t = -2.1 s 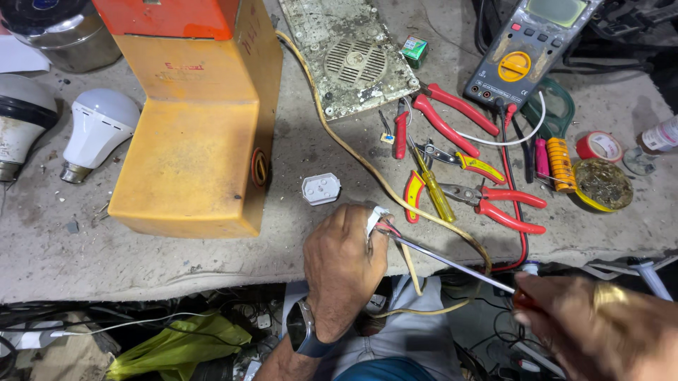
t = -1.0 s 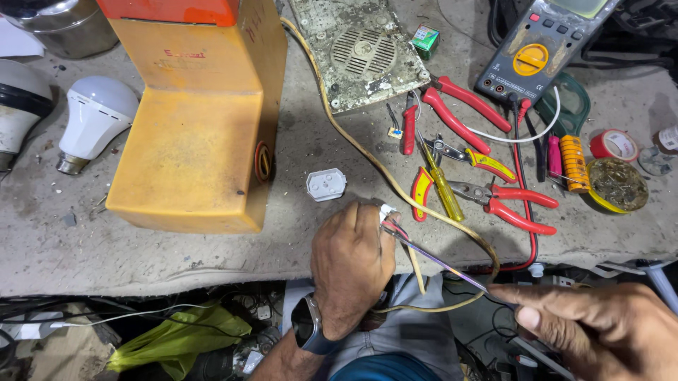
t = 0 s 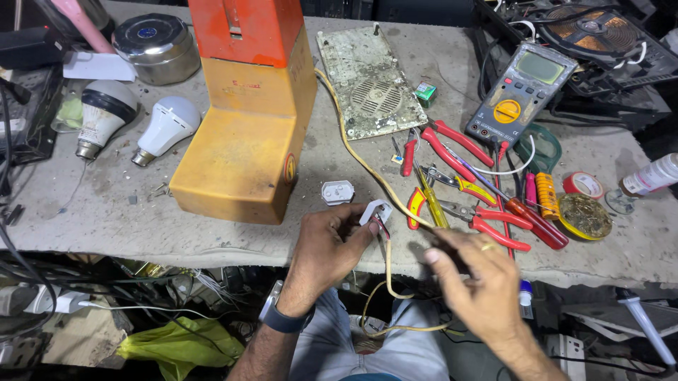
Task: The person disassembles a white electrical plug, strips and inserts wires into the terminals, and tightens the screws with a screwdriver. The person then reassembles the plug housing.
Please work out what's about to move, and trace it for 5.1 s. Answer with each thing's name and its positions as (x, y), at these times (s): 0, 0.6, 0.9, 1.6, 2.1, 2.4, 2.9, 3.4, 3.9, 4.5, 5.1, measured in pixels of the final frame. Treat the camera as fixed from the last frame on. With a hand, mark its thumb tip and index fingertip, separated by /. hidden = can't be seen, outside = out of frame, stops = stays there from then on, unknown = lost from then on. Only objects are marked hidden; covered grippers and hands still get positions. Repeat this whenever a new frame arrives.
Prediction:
long screwdriver with red handle: (506, 199) (506, 199) (506, 199) (506, 199) (506, 199) (506, 199) (507, 205) (484, 290) (457, 293) (465, 290) (466, 286)
white electrical plug body: (375, 212) (380, 233) (385, 228) (389, 238) (382, 232) (382, 232) (382, 233) (383, 233) stops
beige power cord: (409, 214) (411, 216) (412, 215) (405, 209) (407, 212) (422, 221) (423, 223) (418, 219) stops
left hand: (371, 228)/(370, 210) (379, 247)/(390, 206) (392, 256)/(394, 207) (397, 259)/(391, 210) (390, 252)/(386, 210) (385, 251)/(384, 217) (383, 252)/(394, 216) (378, 253)/(397, 215) (381, 246)/(399, 206) stops
right hand: (438, 254)/(445, 232) (404, 248)/(402, 240) (408, 261)/(408, 256) (404, 232)/(402, 238) (424, 210)/(424, 219) (438, 186)/(454, 180) (535, 240)/(556, 227) (507, 328)/(513, 303) (469, 321)/(481, 296) (476, 317)/(486, 290) (478, 312)/(487, 286)

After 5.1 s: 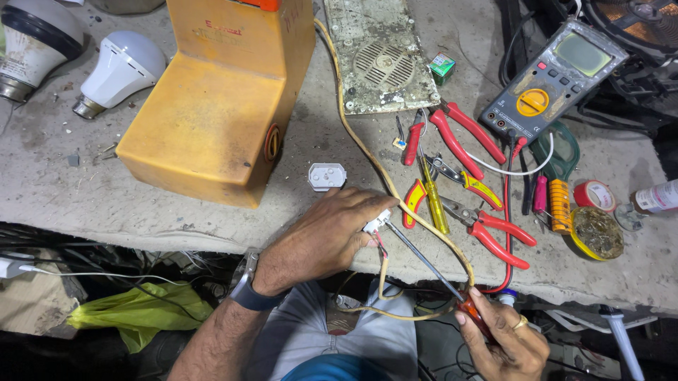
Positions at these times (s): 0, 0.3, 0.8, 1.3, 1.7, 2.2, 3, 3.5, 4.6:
long screwdriver with red handle: (457, 294) (471, 297) (486, 281) (468, 269) (474, 274) (483, 269) (494, 259) (531, 217) (531, 217)
left hand: (367, 240)/(393, 198) (367, 247)/(392, 203) (369, 239)/(392, 200) (370, 249)/(390, 203) (370, 247)/(389, 203) (369, 248)/(389, 205) (371, 247)/(388, 203) (379, 246)/(382, 196) (387, 253)/(391, 225)
right hand: (461, 313)/(475, 290) (501, 316)/(498, 287) (501, 285)/(518, 284) (462, 274)/(471, 261) (466, 275)/(476, 265) (451, 272)/(452, 250) (457, 247)/(466, 236) (379, 266)/(393, 247) (395, 245)/(397, 235)

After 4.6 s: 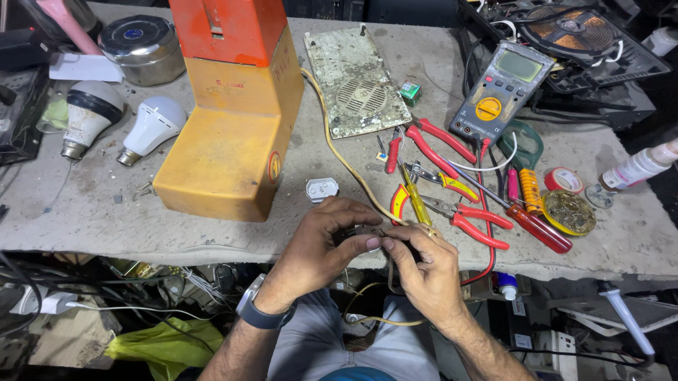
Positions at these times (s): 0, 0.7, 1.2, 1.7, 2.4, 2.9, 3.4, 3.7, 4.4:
white electrical plug body: (371, 232) (368, 245) (377, 256) (377, 247) (379, 250) (368, 238) (362, 234) (359, 235) (347, 232)
left hand: (378, 246)/(380, 222) (366, 232)/(368, 221) (380, 244)/(368, 238) (356, 245)/(379, 213) (382, 280)/(380, 230) (374, 250)/(359, 217) (372, 248)/(357, 215) (351, 239)/(352, 218) (334, 237)/(349, 209)
right hand: (388, 243)/(389, 234) (380, 246)/(382, 234) (387, 249)/(386, 237) (390, 243)/(387, 236) (401, 258)/(399, 253) (395, 256)/(393, 252) (404, 249)/(395, 252) (387, 253)/(388, 248) (380, 264)/(371, 255)

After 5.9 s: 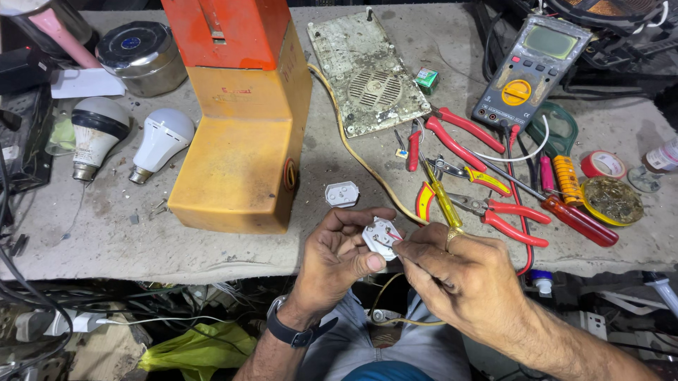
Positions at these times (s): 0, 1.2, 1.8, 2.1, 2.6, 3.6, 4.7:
long screwdriver with red handle: (542, 198) (542, 198) (542, 198) (542, 198) (542, 198) (533, 190) (589, 240)
white electrical plug body: (382, 237) (385, 244) (386, 242) (382, 239) (385, 226) (386, 226) (385, 217)
beige power cord: (410, 215) (415, 219) (415, 218) (413, 217) (409, 214) (425, 222) (424, 222)
left hand: (378, 259)/(372, 220) (387, 268)/(377, 230) (388, 269)/(375, 213) (381, 255)/(374, 210) (379, 236)/(385, 205) (381, 235)/(386, 206) (378, 233)/(381, 199)
right hand: (409, 265)/(396, 247) (406, 285)/(393, 251) (405, 279)/(388, 247) (393, 262)/(406, 248) (388, 253)/(416, 241) (545, 192)/(559, 179) (589, 279)/(624, 260)

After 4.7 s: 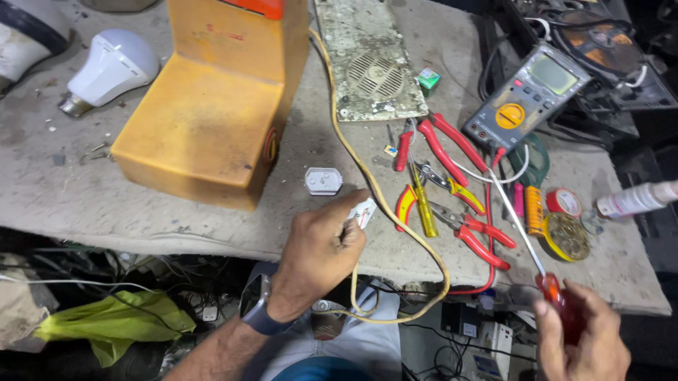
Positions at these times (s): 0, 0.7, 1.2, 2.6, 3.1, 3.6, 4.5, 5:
long screwdriver with red handle: (539, 268) (431, 302) (430, 306) (442, 304) (444, 303) (445, 292) (447, 293) (444, 299)
right hand: (531, 303)/(563, 290) (442, 330)/(458, 312) (439, 330)/(456, 312) (466, 334)/(475, 316) (461, 339)/(488, 312) (460, 322)/(482, 291) (464, 316)/(484, 293) (458, 327)/(476, 292)

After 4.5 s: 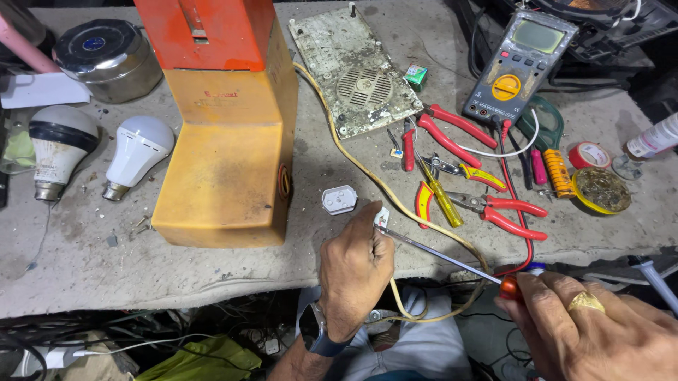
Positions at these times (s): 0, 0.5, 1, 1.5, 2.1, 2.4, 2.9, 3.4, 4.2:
long screwdriver with red handle: (488, 277) (488, 283) (489, 279) (487, 293) (476, 296) (470, 305) (476, 309) (472, 311) (479, 313)
left hand: (379, 230)/(375, 202) (378, 230)/(375, 204) (377, 230)/(376, 204) (375, 237)/(377, 206) (375, 235)/(375, 208) (375, 246)/(374, 211) (373, 235)/(374, 211) (373, 243)/(375, 213) (373, 245)/(374, 214)
right hand: (513, 296)/(527, 269) (511, 308)/(519, 269) (508, 304)/(523, 274) (543, 321)/(493, 301) (530, 341)/(502, 302) (523, 348)/(487, 320) (509, 343)/(497, 304) (521, 369)/(491, 331) (507, 330)/(499, 317)

